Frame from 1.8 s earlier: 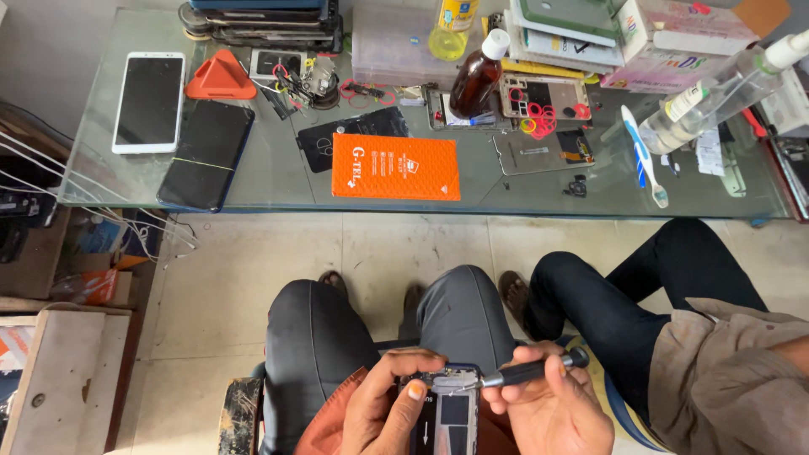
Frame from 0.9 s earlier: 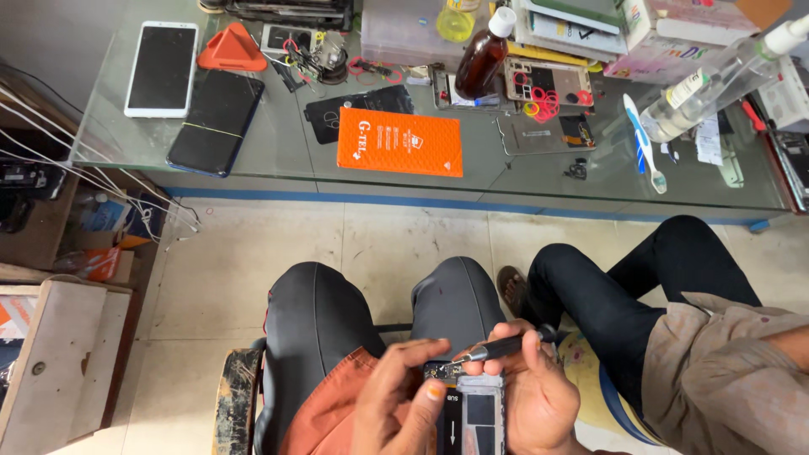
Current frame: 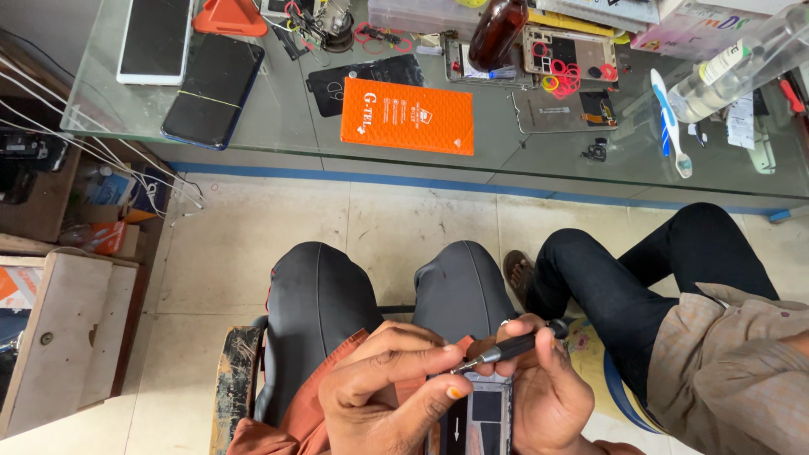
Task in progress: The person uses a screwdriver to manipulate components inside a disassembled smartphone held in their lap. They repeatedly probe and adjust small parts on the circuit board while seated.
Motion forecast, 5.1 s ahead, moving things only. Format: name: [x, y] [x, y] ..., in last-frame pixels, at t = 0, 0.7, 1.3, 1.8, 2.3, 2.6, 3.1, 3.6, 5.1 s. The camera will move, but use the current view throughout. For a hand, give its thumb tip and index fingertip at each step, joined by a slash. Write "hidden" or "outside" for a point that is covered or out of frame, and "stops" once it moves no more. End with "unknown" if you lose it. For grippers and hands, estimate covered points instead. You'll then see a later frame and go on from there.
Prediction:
black and silver precision screwdriver: [511, 348] [517, 355] [517, 354] [516, 352] [517, 354] [517, 360] stops
tiny silver screw: hidden hidden hidden hidden hidden hidden [437, 366] hidden [447, 381]
left hand: [465, 385]/[454, 350] [423, 375]/[428, 354] [417, 395]/[413, 384] [411, 369]/[417, 367] [429, 373]/[420, 344] [436, 370]/[418, 341] [438, 373]/[424, 342] [449, 388]/[432, 355] [450, 396]/[440, 368]
right hand: [553, 335]/[514, 332] [558, 339]/[522, 337] [556, 340]/[522, 338] [553, 336]/[518, 334] [554, 338]/[519, 336] [555, 343]/[519, 341] [556, 345]/[520, 343] [560, 347]/[522, 343] [560, 353]/[522, 344]

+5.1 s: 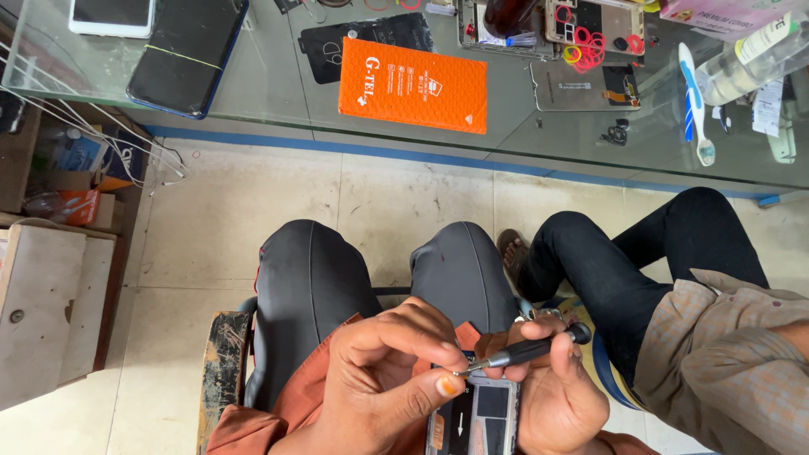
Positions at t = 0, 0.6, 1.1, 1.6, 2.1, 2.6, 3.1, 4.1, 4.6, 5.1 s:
left hand: [459, 388]/[450, 359] [460, 380]/[451, 361] [452, 380]/[448, 359] [450, 383]/[444, 370] [434, 359]/[437, 346] [437, 376]/[436, 363] [437, 375]/[439, 361] [440, 381]/[436, 367] stops
right hand: [570, 342]/[531, 332] [572, 346]/[535, 334] [575, 347]/[536, 335] [574, 347]/[533, 334] [574, 349]/[535, 337] [577, 360]/[533, 339] stops

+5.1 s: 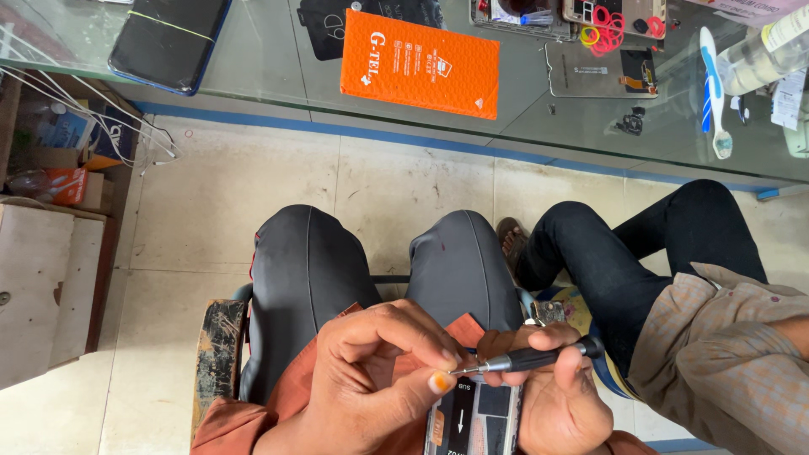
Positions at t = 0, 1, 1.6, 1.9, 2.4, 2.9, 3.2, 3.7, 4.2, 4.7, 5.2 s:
disassembled blue smartphone: [474, 413] [476, 408] [472, 403] [470, 402] [464, 401] [452, 388] [445, 381] [448, 385] stops
black and silver precision screwdriver: [530, 360] [530, 353] [523, 346] [521, 342] [519, 341] [546, 269] [584, 270] [581, 339] [559, 340] [550, 341] [555, 352]
tiny silver screw: [451, 373] hidden hidden hidden hidden [481, 235] [520, 232] [496, 330] [470, 350] [456, 350] [451, 355]
left hand: [446, 379]/[441, 366] [443, 362]/[437, 356] [444, 369]/[437, 350] [455, 365]/[445, 345] [388, 340]/[420, 313] [396, 323]/[465, 304] [382, 311]/[460, 284] [387, 311]/[471, 290] [387, 319]/[469, 296] [390, 322]/[470, 296] [394, 321]/[471, 297]
right hand: [583, 357]/[540, 339] [578, 351]/[539, 334] [568, 341]/[530, 330] [567, 335]/[528, 327] [565, 330]/[528, 327] [604, 287]/[565, 261] [639, 294]/[595, 276] [645, 360]/[591, 332] [621, 351]/[568, 332] [607, 349]/[555, 323] [612, 363]/[552, 340]

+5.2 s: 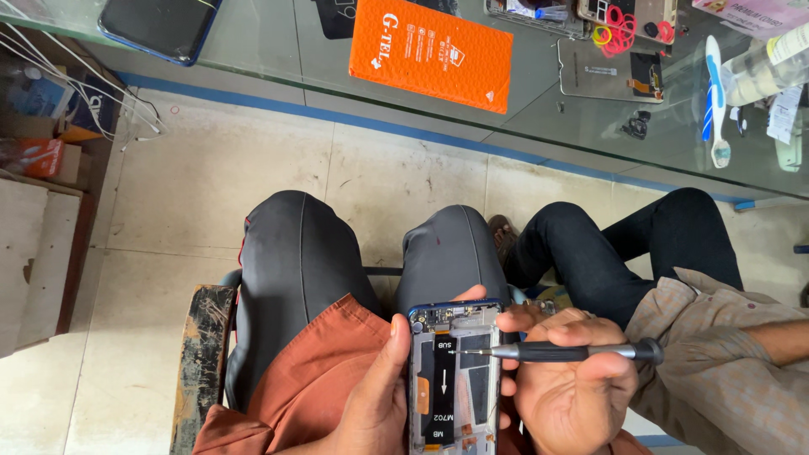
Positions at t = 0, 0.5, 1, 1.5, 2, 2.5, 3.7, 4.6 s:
black and silver precision screwdriver: [559, 353] [560, 357] [561, 364] [558, 370] [555, 377] [553, 386] [513, 399] [535, 391]
tiny silver screw: [453, 351] [454, 347] [448, 350] [441, 342] [440, 342] [436, 341] hidden hidden
left hand: [396, 315]/[474, 293] [397, 318]/[477, 297] [402, 322]/[478, 303] [402, 322]/[479, 302] [403, 326]/[478, 305] [403, 322]/[479, 299] [407, 329]/[476, 312] [409, 331]/[477, 315]
right hand: [617, 366]/[556, 341] [617, 378]/[560, 348] [616, 386]/[564, 349] [617, 388]/[568, 350] [605, 395]/[571, 352] [567, 399]/[552, 363] [585, 426]/[485, 387] [628, 395]/[508, 369]

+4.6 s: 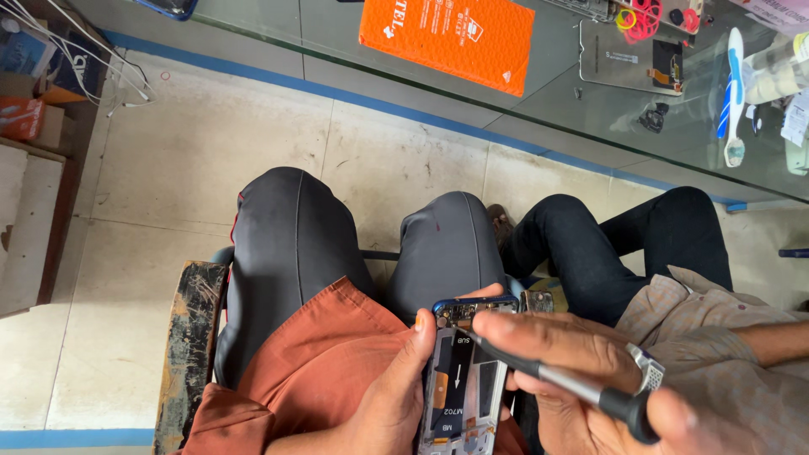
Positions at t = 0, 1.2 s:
right hand: [651, 383]/[521, 353] [647, 411]/[526, 355]

